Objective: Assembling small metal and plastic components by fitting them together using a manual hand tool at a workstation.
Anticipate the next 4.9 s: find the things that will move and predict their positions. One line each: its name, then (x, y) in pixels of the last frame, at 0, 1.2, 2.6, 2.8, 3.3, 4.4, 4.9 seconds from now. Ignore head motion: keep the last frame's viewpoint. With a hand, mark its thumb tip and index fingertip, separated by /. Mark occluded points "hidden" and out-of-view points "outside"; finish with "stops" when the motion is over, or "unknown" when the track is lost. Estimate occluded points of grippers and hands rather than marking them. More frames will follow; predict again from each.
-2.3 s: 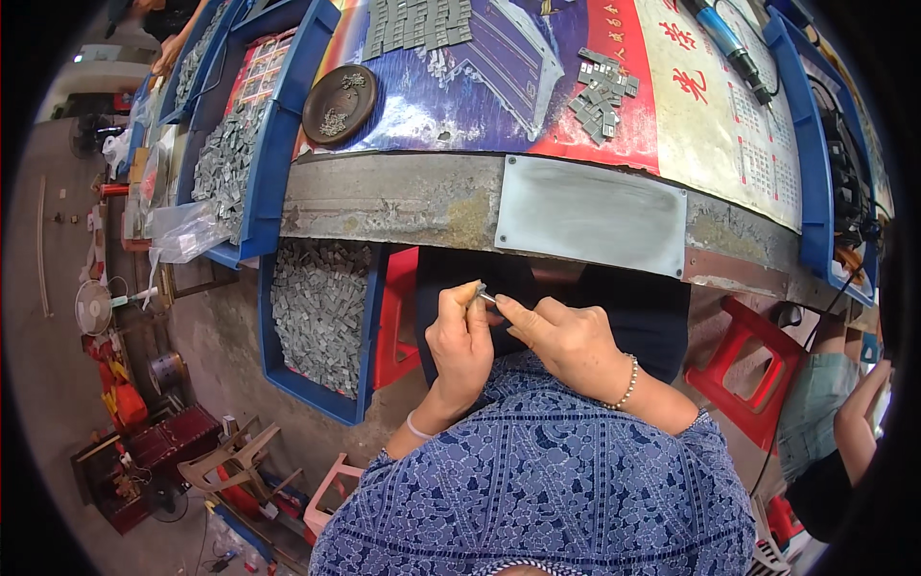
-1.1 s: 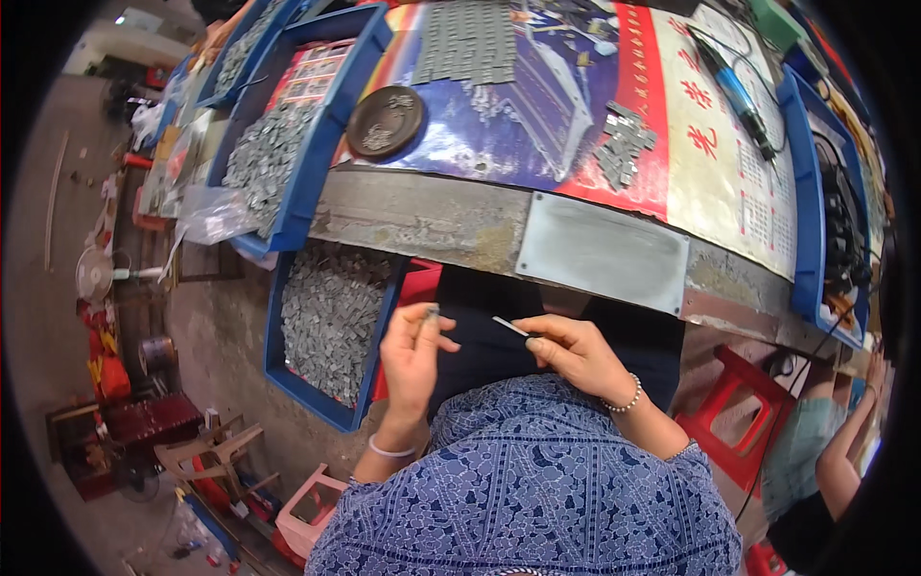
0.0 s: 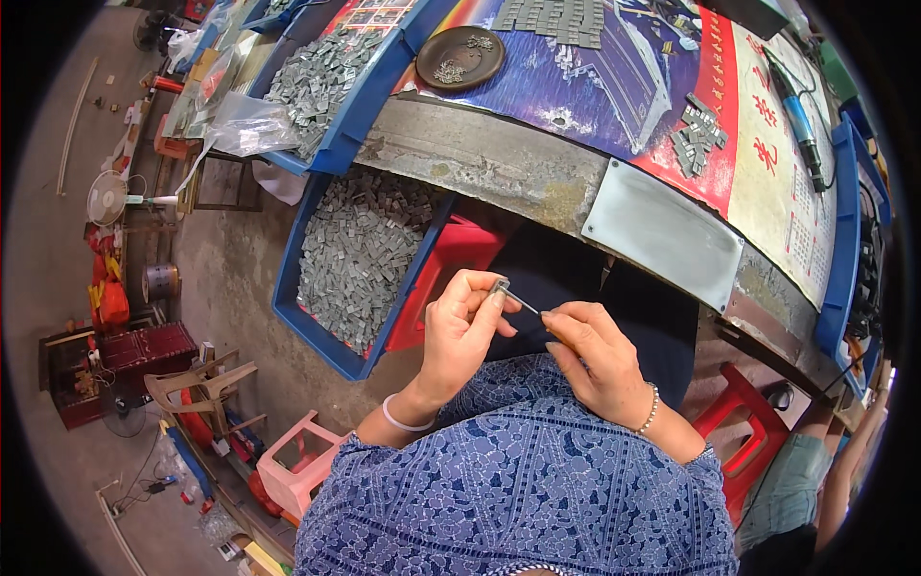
small yellow-handled screwdriver: (544, 315) (557, 314) (554, 302) (557, 300) (622, 288) (606, 288) (604, 295)
small grey metal component: (499, 285) (507, 277) (508, 278) (484, 267) hidden hidden hidden
left hand: (500, 293)/(502, 284) (503, 286)/(504, 270) (510, 283)/(511, 272) (481, 275)/(483, 264) (362, 255)/(348, 231) (495, 334)/(494, 316) (520, 316)/(512, 299)
right hand: (556, 346)/(551, 316) (554, 332)/(553, 304) (552, 306)/(538, 301) (555, 310)/(547, 298) (618, 303)/(621, 275) (604, 299)/(604, 275) (603, 306)/(600, 281)

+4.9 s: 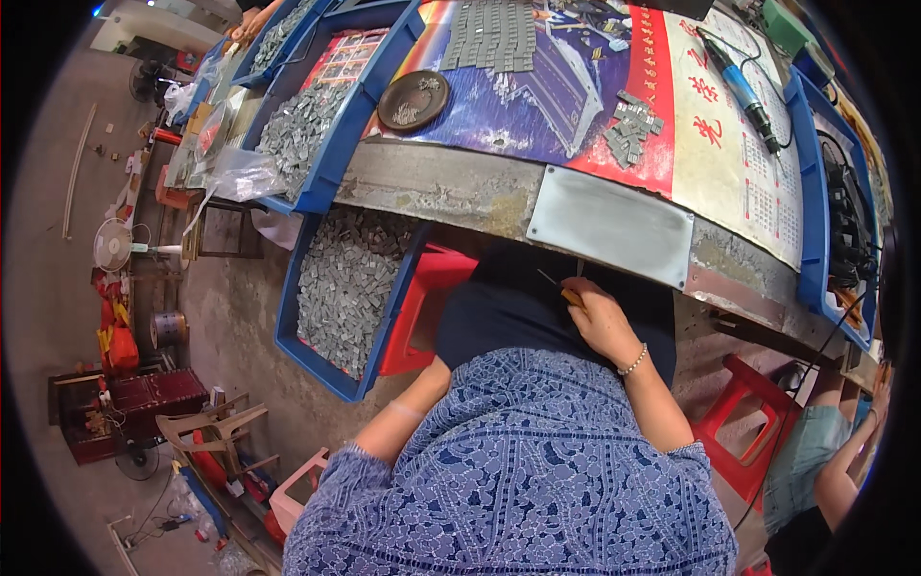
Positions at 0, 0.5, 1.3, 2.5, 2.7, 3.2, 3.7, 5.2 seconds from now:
small yellow-handled screwdriver: (570, 295) (587, 277) hidden (571, 287) stops
black fabric finger sleeve: hidden hidden hidden (436, 366) (441, 366) (450, 366) (448, 368) (438, 314)
black fabric finger sleeve: hidden hidden hidden (447, 340) (453, 331) (463, 325) (458, 329) (474, 323)
left hand: (502, 330)/(494, 316) (498, 340)/(504, 309) (458, 394)/(460, 363) (437, 354)/(442, 333) (440, 353)/(445, 326) (448, 353)/(455, 326) (438, 344)/(453, 332) (420, 331)/(441, 313)
right hand: (574, 307)/(569, 284) (588, 297)/(589, 269) (559, 305)/(561, 282) (457, 337)/(446, 334) (467, 318)/(463, 323) (471, 308)/(476, 315) (472, 313)/(478, 320) (469, 333)/(465, 331)

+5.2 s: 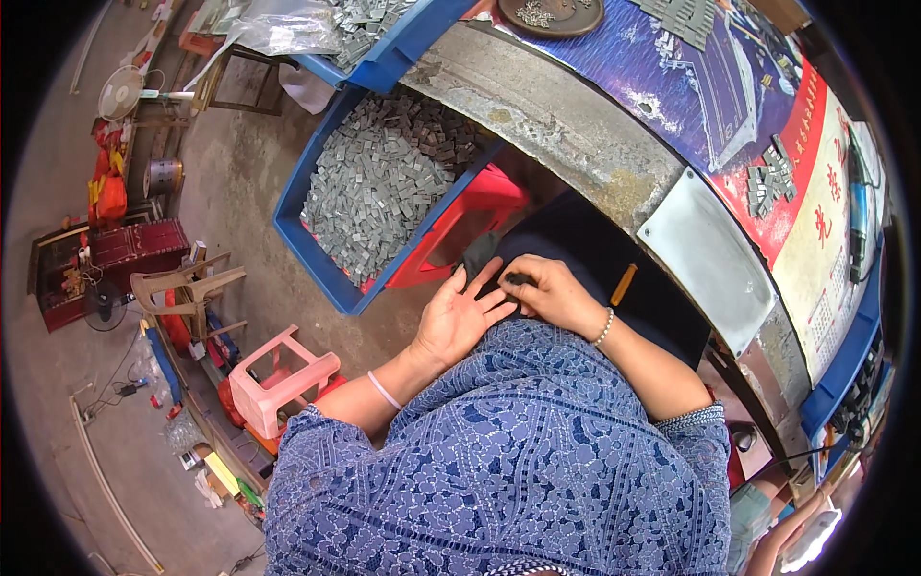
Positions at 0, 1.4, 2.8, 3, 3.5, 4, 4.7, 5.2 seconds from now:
black fabric finger sleeve: (479, 253) hidden (513, 237) (509, 230) (519, 239) (544, 258) (543, 258) (515, 238)
black fabric finger sleeve: (517, 278) (573, 238) (579, 259) (577, 257) (570, 249) (552, 266) (528, 288) (537, 274)
left hand: (454, 268)/(482, 251) (555, 279)/(553, 275) (488, 245)/(500, 244) (489, 241)/(504, 236) (491, 241)/(510, 244) (530, 279)/(531, 272) (529, 252)/(525, 249) (483, 234)/(485, 235)
right hand: (508, 288)/(503, 283) (562, 230)/(551, 228) (572, 226)/(553, 229) (561, 236)/(552, 239) (544, 252)/(540, 236) (538, 268)/(533, 264) (531, 279)/(537, 271) (543, 257)/(534, 268)

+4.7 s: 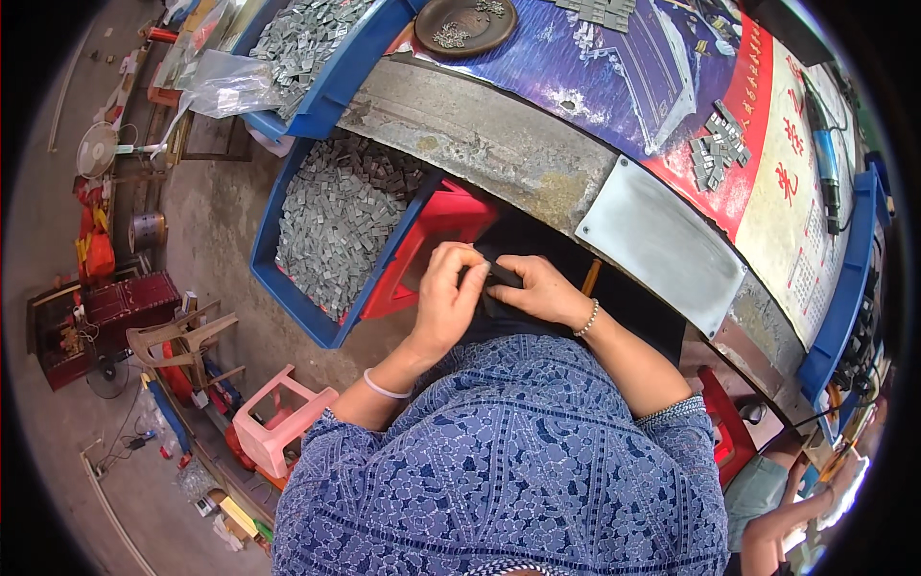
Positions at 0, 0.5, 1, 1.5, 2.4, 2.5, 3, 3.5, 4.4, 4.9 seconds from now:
black fabric finger sleeve: (499, 271) (468, 256) (485, 252) (496, 249) (486, 251) (486, 251) (493, 257) stops
black fabric finger sleeve: (491, 302) (493, 287) (497, 292) (501, 289) (502, 276) (508, 283) hidden hidden hidden hidden
left hand: (482, 268)/(478, 266) (437, 257)/(440, 258) (468, 272)/(475, 269) (486, 268)/(494, 263) (483, 261)/(479, 245) (481, 261)/(477, 245) (486, 264)/(483, 250) (484, 271)/(479, 249) (485, 292)/(490, 266) (491, 299)/(488, 262)
right hand: (491, 293)/(497, 285) (496, 271)/(491, 282) (497, 277)/(490, 274) (499, 268)/(500, 269) (508, 255)/(500, 265) (506, 257)/(500, 261) (505, 268)/(506, 262) stops

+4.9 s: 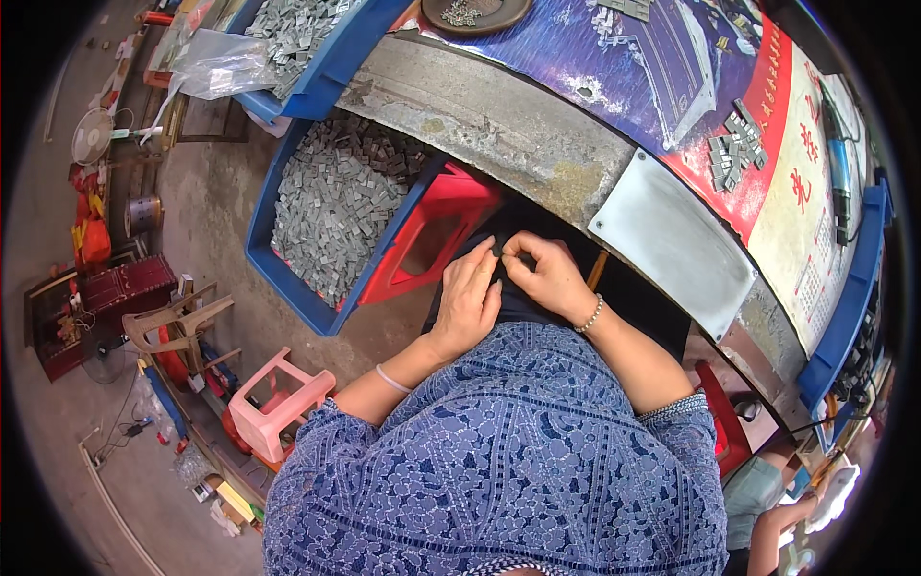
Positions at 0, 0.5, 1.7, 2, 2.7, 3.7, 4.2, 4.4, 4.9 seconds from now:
black fabric finger sleeve: (499, 245) (499, 242) (501, 223) (505, 213) (502, 233) (496, 234) (516, 244) (519, 238) (504, 242)
left hand: (494, 288)/(492, 250) (502, 292)/(493, 249) (521, 273)/(505, 232) (529, 283)/(505, 225) (536, 289)/(510, 236) (516, 273)/(512, 238) (543, 294)/(529, 222) (540, 299)/(534, 226) (535, 293)/(516, 221)
right hand: (507, 259)/(511, 257) (504, 260)/(511, 253) (506, 255)/(508, 241) (516, 242)/(522, 222) (512, 251)/(514, 238) (499, 280)/(500, 275) (506, 240)/(503, 251) (496, 253)/(498, 258) (515, 237)/(504, 239)

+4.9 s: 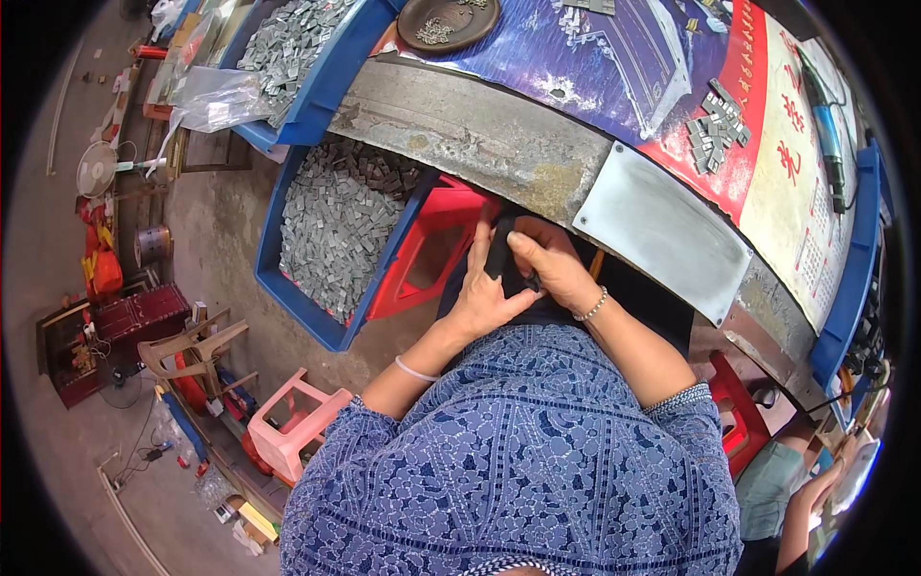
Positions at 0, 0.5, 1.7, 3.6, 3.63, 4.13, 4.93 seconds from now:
black fabric finger sleeve: (499, 248) (500, 242) (496, 254) (466, 253) (466, 252) (453, 249) (455, 243)
black fabric finger sleeve: (531, 281) (522, 297) hidden (518, 266) (517, 266) (501, 252) (497, 250)
left hand: (535, 295)/(510, 226) (530, 284)/(504, 227) (491, 290)/(521, 273) (509, 281)/(510, 274) (507, 280)/(507, 273) (495, 273)/(485, 252) (494, 271)/(483, 248)
right hand: (508, 242)/(499, 245) (482, 275)/(483, 273) (497, 258)/(489, 256) (513, 229)/(498, 224) (512, 230)/(498, 225) (509, 273)/(513, 246) (508, 268)/(513, 258)

